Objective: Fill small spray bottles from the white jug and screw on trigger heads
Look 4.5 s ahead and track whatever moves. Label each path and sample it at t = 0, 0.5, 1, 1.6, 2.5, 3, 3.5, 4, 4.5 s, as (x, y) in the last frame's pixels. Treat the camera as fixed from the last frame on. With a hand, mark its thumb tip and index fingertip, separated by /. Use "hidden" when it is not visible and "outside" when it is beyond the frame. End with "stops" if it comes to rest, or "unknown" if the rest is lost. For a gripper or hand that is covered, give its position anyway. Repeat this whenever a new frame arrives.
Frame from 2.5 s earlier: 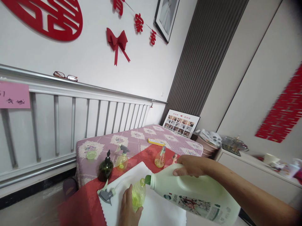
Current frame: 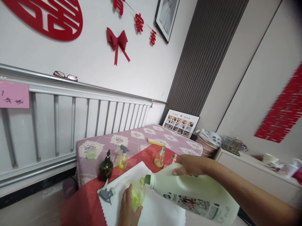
large white detergent jug: (194, 193) (194, 193) (195, 193) (194, 192) (194, 193) (185, 187) (157, 170) stops
left hand: (135, 207)/(129, 185) (135, 207)/(129, 185) (135, 207)/(129, 185) (135, 207)/(129, 185) (135, 207)/(128, 185) (135, 208)/(127, 186) (134, 211)/(124, 188) (134, 215)/(122, 186) (99, 203)/(103, 187)
right hand: (174, 174)/(183, 173) (174, 173)/(183, 172) (174, 174)/(182, 172) (174, 174)/(182, 172) (174, 174)/(182, 172) (179, 168)/(188, 176) (163, 172)/(163, 170) (162, 177)/(163, 178) (162, 176)/(163, 176)

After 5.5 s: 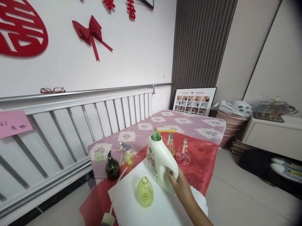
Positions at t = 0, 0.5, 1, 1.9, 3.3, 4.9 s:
grey trigger spray head: hidden hidden (165, 215) (147, 165) (145, 175) (145, 176)

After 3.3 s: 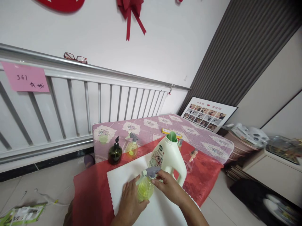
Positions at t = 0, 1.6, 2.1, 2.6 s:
left hand: (143, 200)/(139, 178) (139, 199)/(138, 178) (138, 189)/(134, 171) (156, 181)/(150, 176)
right hand: (151, 178)/(147, 174) (149, 180)/(154, 180) (150, 179)/(155, 180) (149, 179)/(152, 181)

